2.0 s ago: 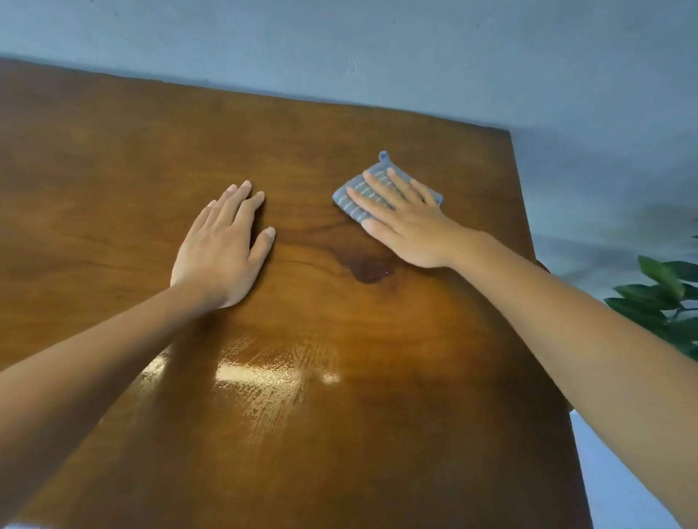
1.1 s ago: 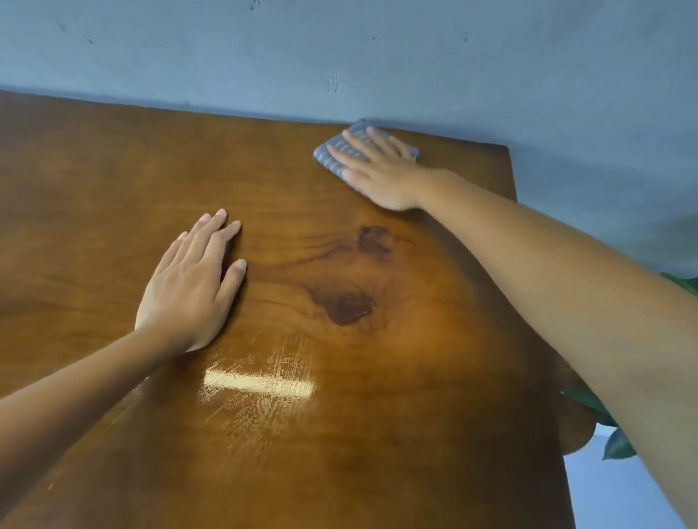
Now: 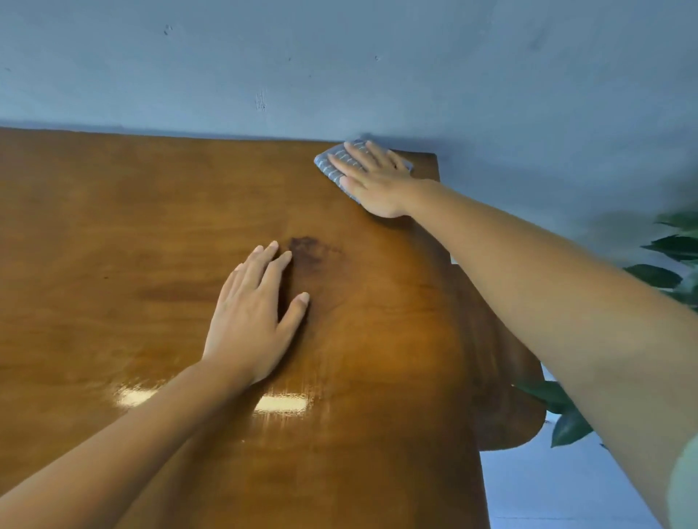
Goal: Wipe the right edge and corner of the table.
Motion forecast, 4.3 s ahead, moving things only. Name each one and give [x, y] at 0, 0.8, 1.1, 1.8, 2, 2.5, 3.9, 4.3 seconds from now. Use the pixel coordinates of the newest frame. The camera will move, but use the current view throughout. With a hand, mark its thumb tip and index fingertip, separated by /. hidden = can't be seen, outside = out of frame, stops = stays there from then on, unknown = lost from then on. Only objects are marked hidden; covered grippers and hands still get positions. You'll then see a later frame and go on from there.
gray striped rag: [360, 168] [404, 166] [414, 201] [421, 260] [429, 371] [442, 525] [482, 253] [444, 175]
right hand: [344, 174]/[335, 154] [402, 174]/[385, 155] [402, 217]/[388, 189] [404, 281]/[385, 248] [416, 415]/[387, 365] outside/[395, 514] [513, 229]/[487, 227] [457, 158]/[437, 181]

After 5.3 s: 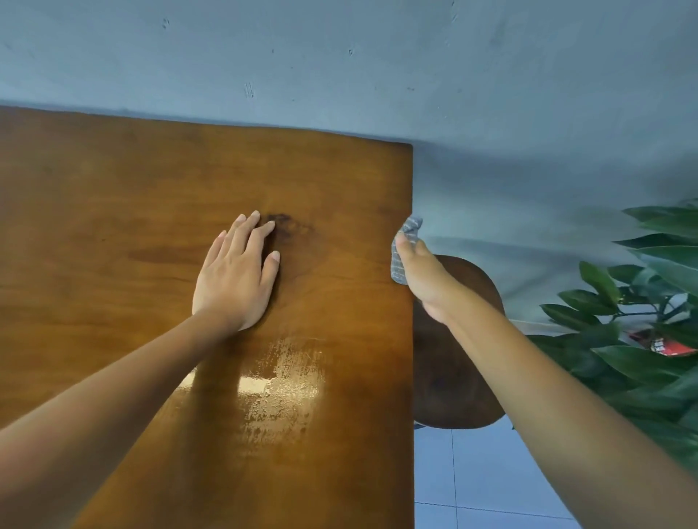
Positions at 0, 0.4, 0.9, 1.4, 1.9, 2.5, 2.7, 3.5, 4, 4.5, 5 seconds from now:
gray striped rag: [404, 249] [406, 200] [404, 363] [405, 335] [404, 436] [405, 427] [408, 444] outside outside outside [261, 521]
left hand: [272, 249]/[267, 224] [271, 250]/[267, 224] [272, 250]/[266, 221] [281, 284]/[281, 252] [288, 437]/[312, 370] [299, 428]/[318, 361] [301, 420]/[318, 360] [294, 419]/[318, 365] [218, 432]/[254, 389] [53, 437]/[126, 373] [5, 435]/[82, 368]
right hand: [397, 234]/[385, 247] [405, 185]/[393, 215] [397, 351]/[397, 340] [398, 322]/[394, 327] [401, 426]/[396, 420] [404, 418]/[395, 411] [404, 440]/[402, 425] outside/[281, 515] [367, 521]/[390, 497] [74, 522]/[137, 520] [248, 517]/[291, 497]

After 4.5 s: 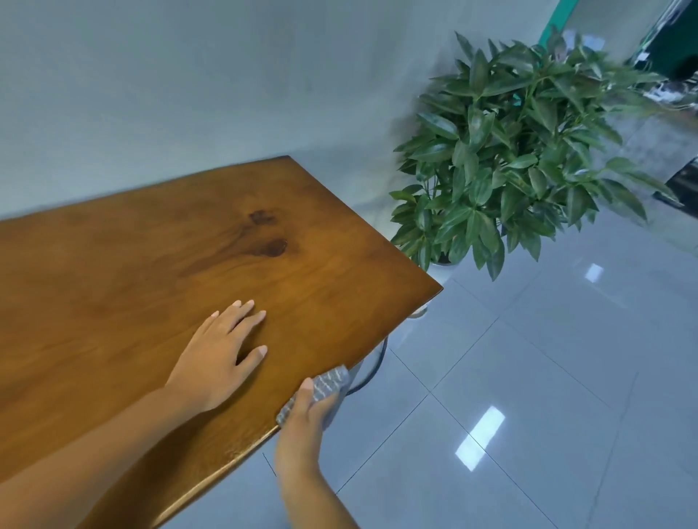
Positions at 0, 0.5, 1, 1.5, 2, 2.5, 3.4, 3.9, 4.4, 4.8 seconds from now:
gray striped rag: [317, 389] [380, 334] [261, 427] [350, 362] [165, 513] [271, 425] [202, 483] outside outside outside
left hand: [268, 344]/[265, 311] [242, 360]/[241, 319] [238, 359]/[241, 320] [239, 356]/[240, 318] [190, 391]/[204, 348] outside/[9, 469] outside outside outside outside
right hand: [313, 376]/[334, 369] [380, 314]/[380, 326] [250, 408]/[293, 401] [348, 343]/[352, 350] [155, 496]/[208, 479] [259, 414]/[282, 419] [187, 477]/[224, 479] outside outside/[152, 526] outside

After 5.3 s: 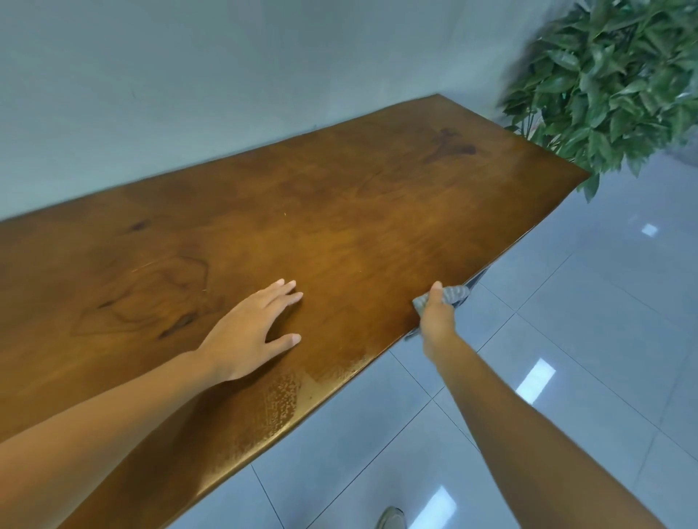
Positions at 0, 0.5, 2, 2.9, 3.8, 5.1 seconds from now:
gray striped rag: [441, 299] [333, 385] [366, 358] [323, 393] [182, 498] outside
left hand: [302, 334]/[304, 289] [262, 360]/[270, 315] [136, 418]/[138, 361] [49, 453]/[58, 388] outside outside
right hand: [438, 282]/[432, 300] [326, 373]/[349, 376] [355, 346]/[377, 362] [312, 378]/[332, 395] [153, 485]/[190, 487] outside

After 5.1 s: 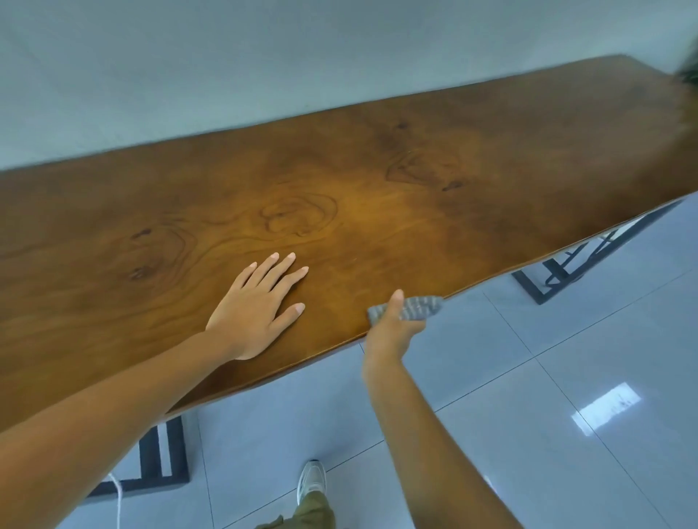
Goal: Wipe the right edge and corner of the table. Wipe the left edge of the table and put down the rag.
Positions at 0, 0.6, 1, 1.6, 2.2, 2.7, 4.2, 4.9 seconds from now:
gray striped rag: [406, 309] [440, 293] [326, 347] [365, 328] [184, 403] [198, 395] [72, 450] outside
left hand: [302, 300]/[304, 265] [301, 297]/[304, 265] [297, 296]/[303, 268] [172, 332]/[193, 296] outside/[47, 331] outside/[42, 328] outside/[12, 336] outside
right hand: [399, 292]/[414, 310] [441, 279]/[442, 303] [313, 331]/[346, 338] [361, 307]/[369, 333] [168, 381]/[195, 398] [177, 373]/[215, 395] [52, 425]/[92, 430] outside

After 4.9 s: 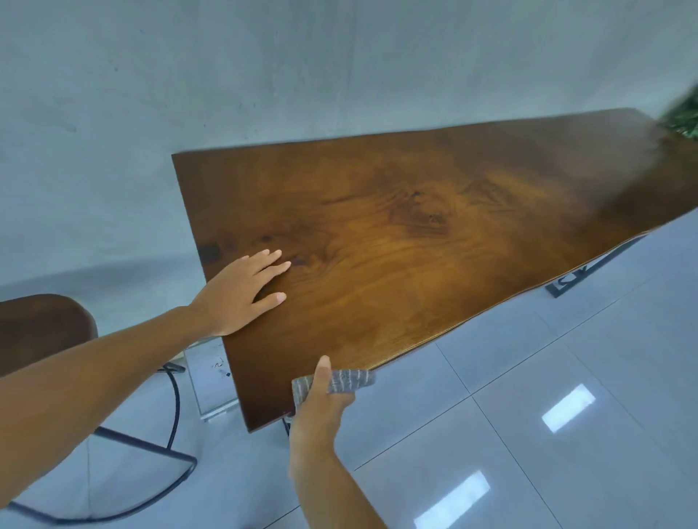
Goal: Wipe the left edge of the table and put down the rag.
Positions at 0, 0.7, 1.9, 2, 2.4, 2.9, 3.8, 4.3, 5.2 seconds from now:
gray striped rag: [330, 384] [379, 358] [241, 384] [224, 382] [196, 405] [214, 411] [234, 349] [217, 293] [207, 257]
left hand: [287, 291]/[288, 263] [283, 290]/[285, 262] [172, 383]/[186, 379] [161, 392]/[178, 382] [168, 413]/[177, 394] [227, 410]/[233, 430] [227, 342]/[210, 329] [212, 282]/[211, 280] [203, 250]/[185, 240]
right hand: [322, 359]/[334, 376] [373, 339]/[366, 362] [233, 364]/[238, 348] [223, 363]/[212, 352] [210, 345]/[197, 368] [252, 311]/[244, 278] [252, 309]/[245, 276] [252, 301]/[246, 272] [256, 213]/[270, 197]

